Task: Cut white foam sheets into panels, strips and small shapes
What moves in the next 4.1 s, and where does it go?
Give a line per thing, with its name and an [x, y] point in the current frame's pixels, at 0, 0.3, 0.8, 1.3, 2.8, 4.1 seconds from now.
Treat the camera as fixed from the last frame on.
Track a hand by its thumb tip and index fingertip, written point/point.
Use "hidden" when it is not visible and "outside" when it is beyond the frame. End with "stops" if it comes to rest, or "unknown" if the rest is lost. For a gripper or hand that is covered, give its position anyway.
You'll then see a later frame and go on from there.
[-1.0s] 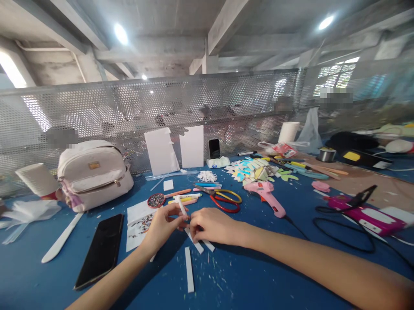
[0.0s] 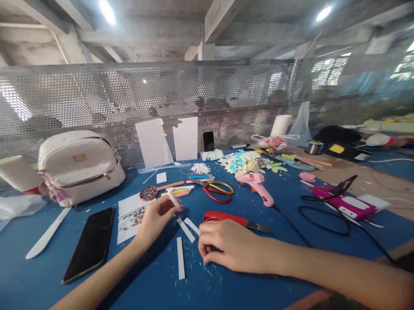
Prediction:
long white foam strip: [174, 199] [170, 197] [166, 192] [161, 189] [166, 192] [167, 195]
left hand: [181, 205]/[180, 203] [178, 201]/[176, 199] [173, 196]/[173, 195] [167, 192]/[167, 191] [171, 197]/[171, 196] [173, 198]/[173, 197]
right hand: [204, 262]/[208, 260] [198, 264]/[201, 264] [185, 253]/[187, 252] [182, 238]/[183, 241] [199, 262]/[201, 262] [204, 247]/[209, 249]

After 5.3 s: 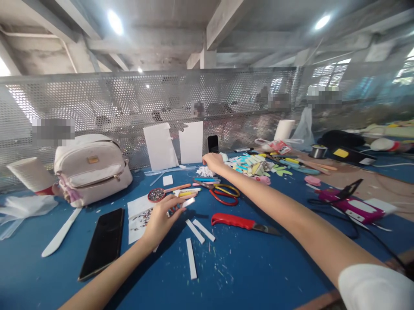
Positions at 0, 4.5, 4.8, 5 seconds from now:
long white foam strip: [188, 202] [218, 266] stops

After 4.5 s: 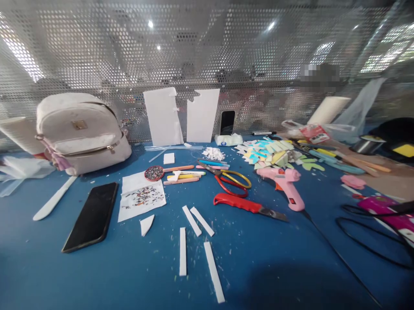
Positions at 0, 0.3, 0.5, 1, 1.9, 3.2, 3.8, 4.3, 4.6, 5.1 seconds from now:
long white foam strip: [214, 271] [214, 271] [214, 271] [186, 239] stops
white foam strip: [183, 251] [183, 251] [183, 251] [174, 240] stops
white foam strip: [202, 221] [202, 221] [202, 221] [203, 222] [203, 222] [203, 234] stops
triangular white foam piece: [146, 225] [146, 225] [146, 225] hidden hidden [153, 234] [156, 236] stops

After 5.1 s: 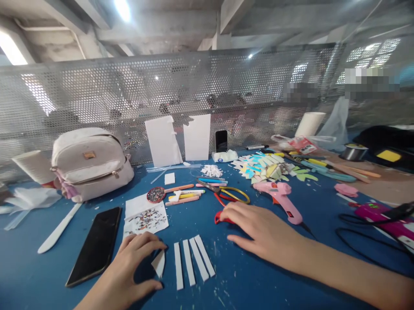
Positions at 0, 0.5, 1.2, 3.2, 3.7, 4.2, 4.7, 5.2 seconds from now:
triangular white foam piece: [158, 263] [159, 260] [166, 267] stops
notched white foam piece: [175, 196] [175, 196] [175, 196] [175, 196] [175, 196] [175, 196] [176, 196] [198, 214]
red utility knife: [221, 218] [240, 221] [255, 221] [223, 229] [223, 229] [223, 229] [231, 249] [237, 235]
left hand: [160, 280]/[165, 247] [159, 271]/[164, 247] [171, 272]/[168, 247] unknown
right hand: [230, 233]/[223, 225] [243, 222]/[246, 219] [239, 220]/[224, 210] unknown

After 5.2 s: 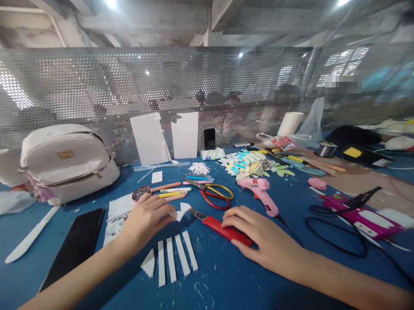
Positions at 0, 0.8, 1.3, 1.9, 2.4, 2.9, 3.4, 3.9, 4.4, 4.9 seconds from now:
triangular white foam piece: [149, 263] [149, 263] [149, 263] [149, 263] [152, 270] [152, 266] [142, 253] [170, 197] stops
notched white foam piece: [182, 211] [213, 243] stops
red utility knife: [222, 229] [234, 229] [225, 221] [217, 222] stops
pink hot glue gun: [259, 189] [259, 189] [259, 189] [259, 189] [261, 186] [264, 187] [263, 185] [232, 205] [219, 216] [219, 218]
left hand: [175, 213]/[172, 215] [207, 227]/[210, 229] [211, 253]/[212, 237] [148, 244]/[159, 230] [142, 275]/[150, 258] [151, 277]/[159, 252] [149, 255]/[142, 250] [170, 197]/[166, 200] [176, 198]/[167, 203] [175, 198]/[168, 204]
right hand: [235, 238]/[222, 230] [242, 237]/[227, 218] [236, 226]/[221, 212] [274, 208]/[280, 211] [260, 192]/[262, 202] [268, 189]/[264, 204] [264, 189]/[260, 201] [234, 216]/[228, 217] [227, 222]/[230, 228] [226, 223]/[228, 227]

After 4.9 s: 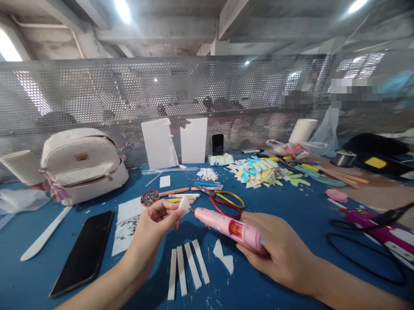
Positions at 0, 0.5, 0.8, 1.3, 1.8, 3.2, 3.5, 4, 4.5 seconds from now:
triangular white foam piece: [184, 205] [184, 205] [184, 205] [183, 205] [183, 205] [194, 226] [195, 226] [186, 215] [187, 206]
pink hot glue gun: [234, 229] [232, 229] [230, 228] [228, 228] [249, 198] [235, 224] [234, 223] [247, 208] [243, 217]
left hand: [189, 206]/[179, 211] [188, 207]/[180, 212] [189, 207]/[180, 211] [188, 206]/[179, 211] [179, 203]/[179, 205] [175, 240]/[188, 237] [176, 243]/[191, 239] [168, 214]/[178, 216] [185, 208]/[178, 208]
right hand: [242, 235]/[243, 239] [241, 236]/[245, 243] [240, 236]/[243, 241] [239, 233]/[243, 240] [250, 210]/[247, 226] [239, 238]/[240, 244] [238, 238]/[241, 245] [248, 220]/[248, 236] [244, 231]/[238, 236]

